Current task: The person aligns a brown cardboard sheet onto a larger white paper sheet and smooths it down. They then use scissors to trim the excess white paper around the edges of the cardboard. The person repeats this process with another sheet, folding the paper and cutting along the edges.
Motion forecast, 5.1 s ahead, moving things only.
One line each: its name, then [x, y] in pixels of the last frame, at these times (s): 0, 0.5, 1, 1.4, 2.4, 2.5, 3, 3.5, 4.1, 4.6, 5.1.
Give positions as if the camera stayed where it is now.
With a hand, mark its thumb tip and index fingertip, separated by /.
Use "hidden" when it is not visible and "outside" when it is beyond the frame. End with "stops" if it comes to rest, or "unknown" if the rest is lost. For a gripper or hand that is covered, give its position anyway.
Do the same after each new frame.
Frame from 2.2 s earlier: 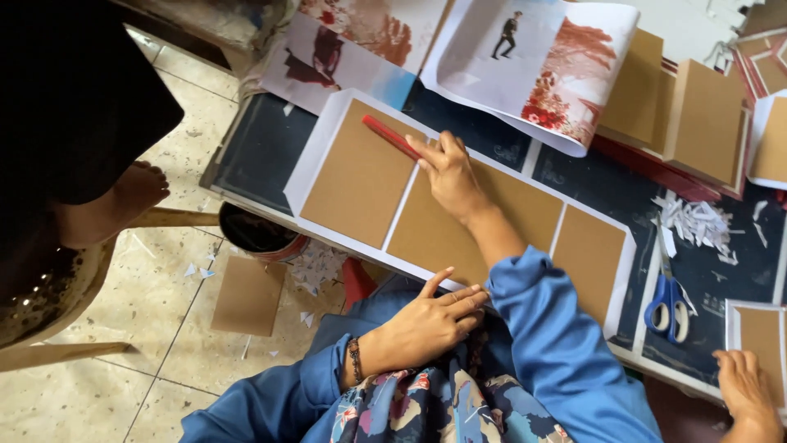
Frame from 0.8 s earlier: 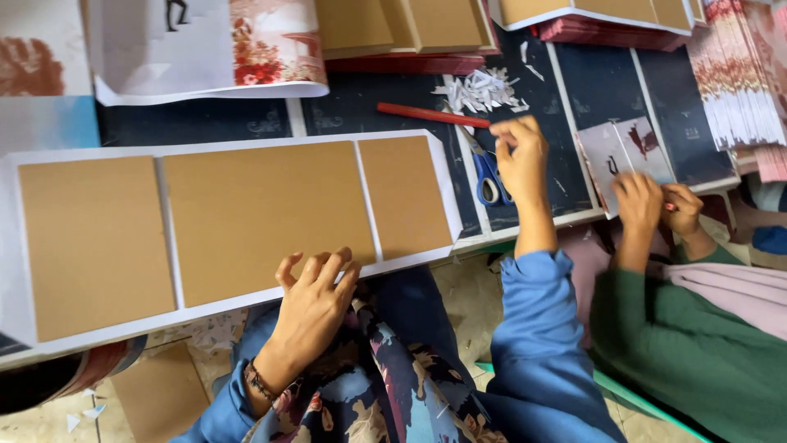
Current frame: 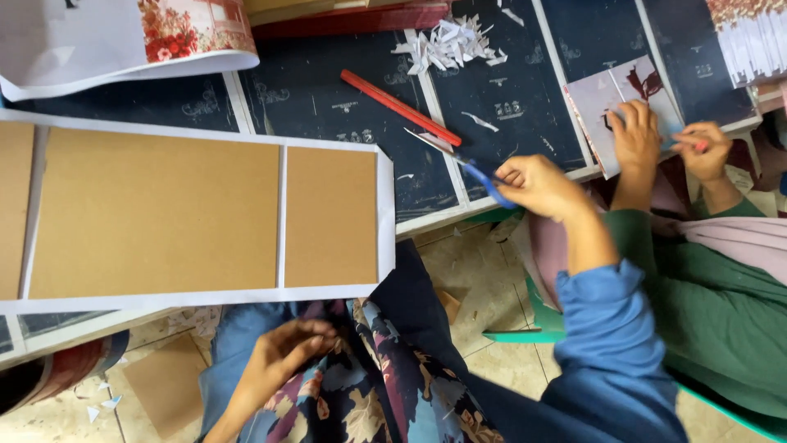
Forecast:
three-panel cardboard on white paper: [157, 214] [157, 217] [167, 222] [168, 223] [171, 225] [170, 226] [170, 225] [167, 211] [190, 206] [219, 218] [211, 213]
blue-handled scissors: [470, 169] [466, 222] [444, 242] [436, 239] [428, 237] [425, 236] [422, 238] [431, 198] [452, 171] [470, 166] [486, 170]
left hand: [317, 342]/[326, 331] [357, 282]/[358, 269] [343, 322]/[343, 292] [343, 323]/[351, 304] [344, 325]/[359, 321] [345, 328]/[359, 324] [343, 329]/[358, 323] [371, 263]/[368, 250] [298, 286]/[307, 281] [307, 184]/[310, 147] [342, 124]/[330, 116]
right hand: [492, 192]/[493, 186] [480, 261]/[482, 244] [478, 266]/[454, 269] [467, 266]/[448, 270] [450, 267]/[448, 274] [447, 265]/[447, 273] [440, 268]/[441, 274] [401, 253]/[422, 247] [414, 228]/[439, 216] [428, 222]/[456, 206] [444, 217]/[460, 209]

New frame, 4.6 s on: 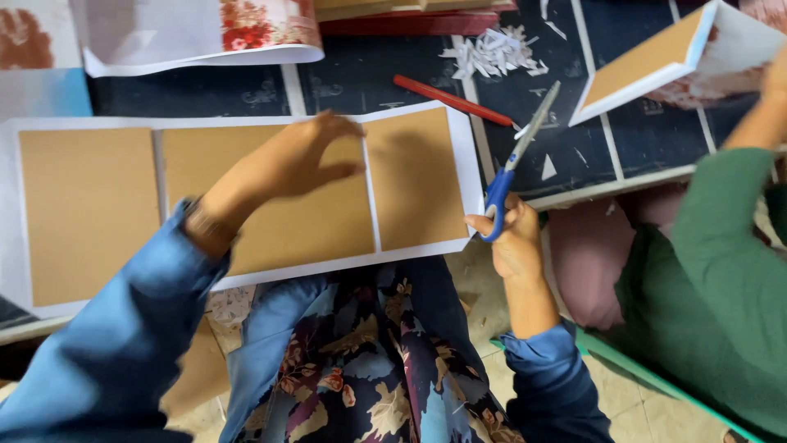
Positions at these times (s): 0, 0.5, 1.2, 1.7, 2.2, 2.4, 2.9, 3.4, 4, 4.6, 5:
three-panel cardboard on white paper: [268, 201] [263, 195] [280, 186] stops
blue-handled scissors: [509, 169] [528, 172] [475, 213] [474, 210] [474, 208] [471, 211] [469, 211] [471, 207] [469, 208] [474, 203] [474, 203]
left hand: [359, 173]/[363, 138] [391, 119]/[380, 110] [383, 80]/[368, 78] [385, 81]/[372, 79] [384, 81]/[373, 79] [384, 81]/[372, 79] [384, 82]/[377, 77] [383, 85]/[380, 78] stops
right hand: [463, 220]/[491, 206] [482, 215]/[499, 209] [463, 246]/[453, 250] [465, 244]/[451, 248] [462, 241]/[451, 249] [457, 241]/[452, 251] [454, 242]/[451, 255] [456, 237]/[460, 256] [450, 237]/[456, 257] [461, 233]/[471, 256] [458, 232]/[476, 254]

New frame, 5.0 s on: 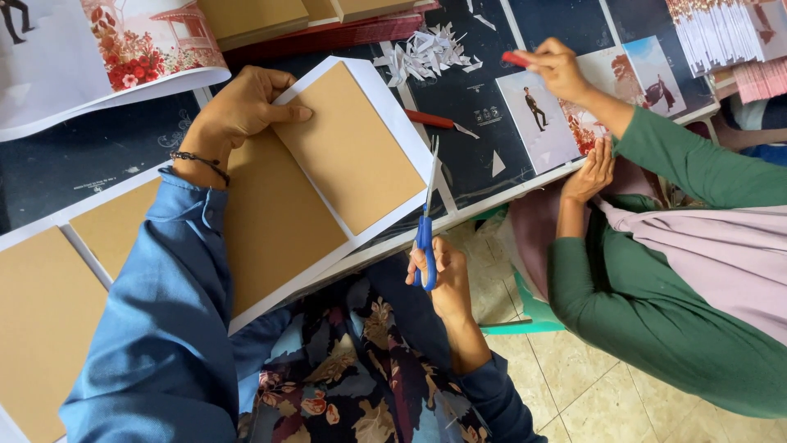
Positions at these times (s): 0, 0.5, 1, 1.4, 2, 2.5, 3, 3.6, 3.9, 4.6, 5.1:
three-panel cardboard on white paper: [219, 233] [217, 231] [216, 231] [215, 233] [203, 248] [227, 221] [53, 189] [129, 307] [131, 306] [116, 310] [114, 309]
blue-handled scissors: [425, 218] [421, 219] [428, 214] [427, 210] [455, 168] [488, 158] [485, 209] [437, 247] [441, 211] [408, 242] [403, 239]
left hand: [310, 115]/[312, 104] [312, 114]/[315, 102] [311, 117]/[316, 105] [309, 118]/[314, 105] [289, 124]/[303, 107] [241, 108]/[249, 93] outside [174, 389]/[191, 381] [318, 295]/[329, 296] [309, 340]/[319, 343] [308, 339]/[321, 341]
right hand: [413, 250]/[435, 270] [407, 250]/[408, 264] [418, 249]/[438, 268] [413, 243]/[418, 260] [396, 208]/[419, 205] [417, 190]/[437, 191] [436, 242]/[449, 239] [429, 286]/[437, 283] [438, 252]/[455, 252] [433, 273]/[432, 279] [427, 269]/[430, 275]

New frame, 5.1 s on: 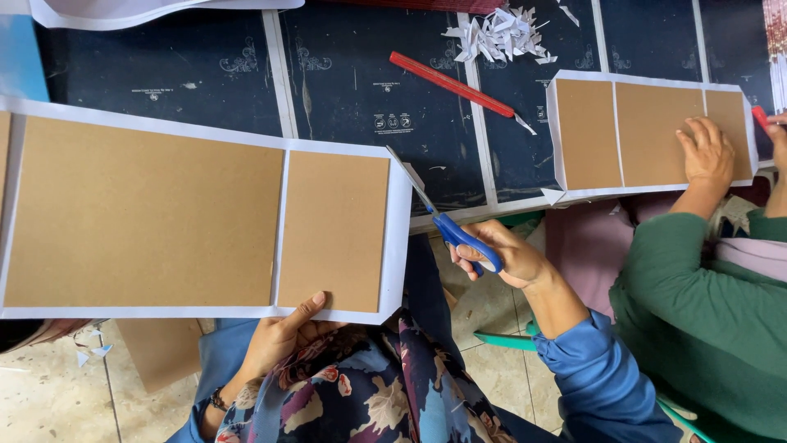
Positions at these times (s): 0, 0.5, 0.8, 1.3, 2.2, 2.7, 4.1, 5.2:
blue-handled scissors: [438, 217] [437, 217] [452, 208] [460, 198] [463, 209] [471, 220] [437, 225] [429, 226]
left hand: [323, 294]/[334, 300] [322, 294]/[333, 300] [320, 292]/[327, 282] [419, 173]/[431, 153] [474, 36]/[480, 26] [455, 49]/[472, 44] [327, 304]/[343, 300] [327, 306]/[345, 299]
right hand: [457, 251]/[457, 259] [453, 254]/[457, 260] [461, 253]/[470, 251] [474, 244]/[493, 229] [478, 256]/[500, 232] [484, 267]/[503, 258] [462, 261]/[455, 266] [447, 261]/[453, 272]

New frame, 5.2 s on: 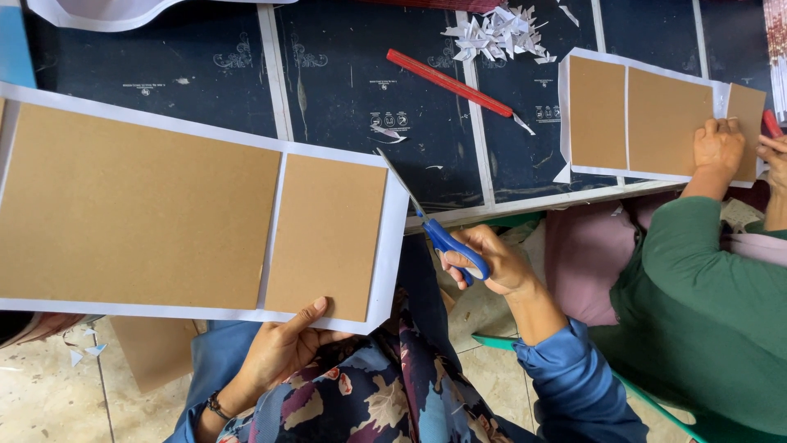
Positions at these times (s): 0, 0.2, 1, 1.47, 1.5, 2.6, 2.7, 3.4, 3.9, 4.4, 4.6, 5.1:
three-panel cardboard on white paper: [135, 209] [136, 208] [136, 205] [174, 186] [180, 185] [227, 171] stops
blue-handled scissors: [427, 221] [425, 218] [421, 218] [483, 200] [482, 198] [473, 206] [462, 203] [452, 193] [447, 195] [446, 197] [445, 195] [449, 187]
left hand: [322, 302]/[341, 295] [322, 302]/[337, 290] [326, 299]/[329, 293] [366, 226]/[369, 213] [371, 225]/[376, 219] [360, 46]/[356, 30] [359, 44]/[353, 29] [361, 43]/[356, 27] [361, 44]/[356, 29] stops
right hand: [444, 257]/[450, 269] [443, 254]/[445, 260] [427, 258]/[430, 262] [417, 243]/[436, 235] [419, 238]/[438, 231] [432, 251]/[435, 252] [422, 254]/[432, 261] [413, 240]/[413, 243] [411, 241]/[410, 244] [411, 238]/[419, 260] [408, 240]/[409, 253] [414, 228]/[408, 246]

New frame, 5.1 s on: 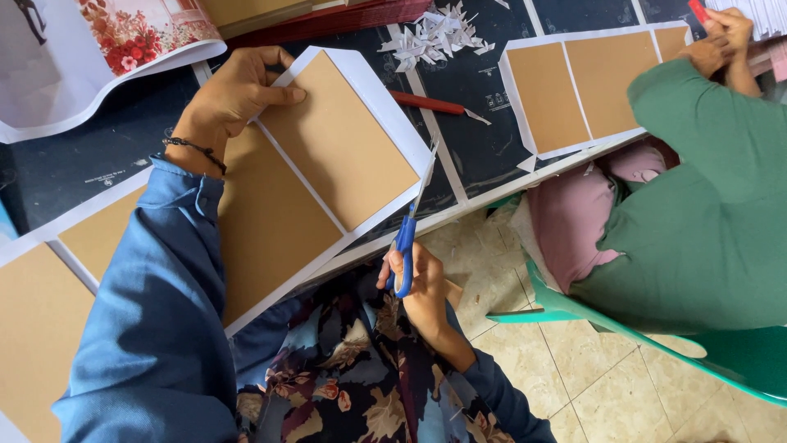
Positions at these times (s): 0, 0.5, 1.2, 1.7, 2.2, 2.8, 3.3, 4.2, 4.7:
three-panel cardboard on white paper: [205, 235] [203, 236] [200, 237] [204, 241] [215, 273] [258, 246] outside outside outside
blue-handled scissors: [411, 215] [414, 216] [427, 198] [406, 135] [406, 135] [406, 135] [406, 135] [412, 138] [418, 149]
left hand: [305, 95]/[299, 78] [301, 94]/[291, 74] [296, 97]/[291, 76] [305, 89]/[295, 74] [39, 326]/[36, 293] [33, 398]/[22, 395] unknown
right hand: [392, 252]/[391, 270] [402, 254]/[402, 274] [411, 230]/[407, 249] [397, 230]/[382, 199] [385, 248]/[358, 211] [387, 246]/[403, 214] outside [408, 183]/[413, 157] [420, 170]/[426, 149]

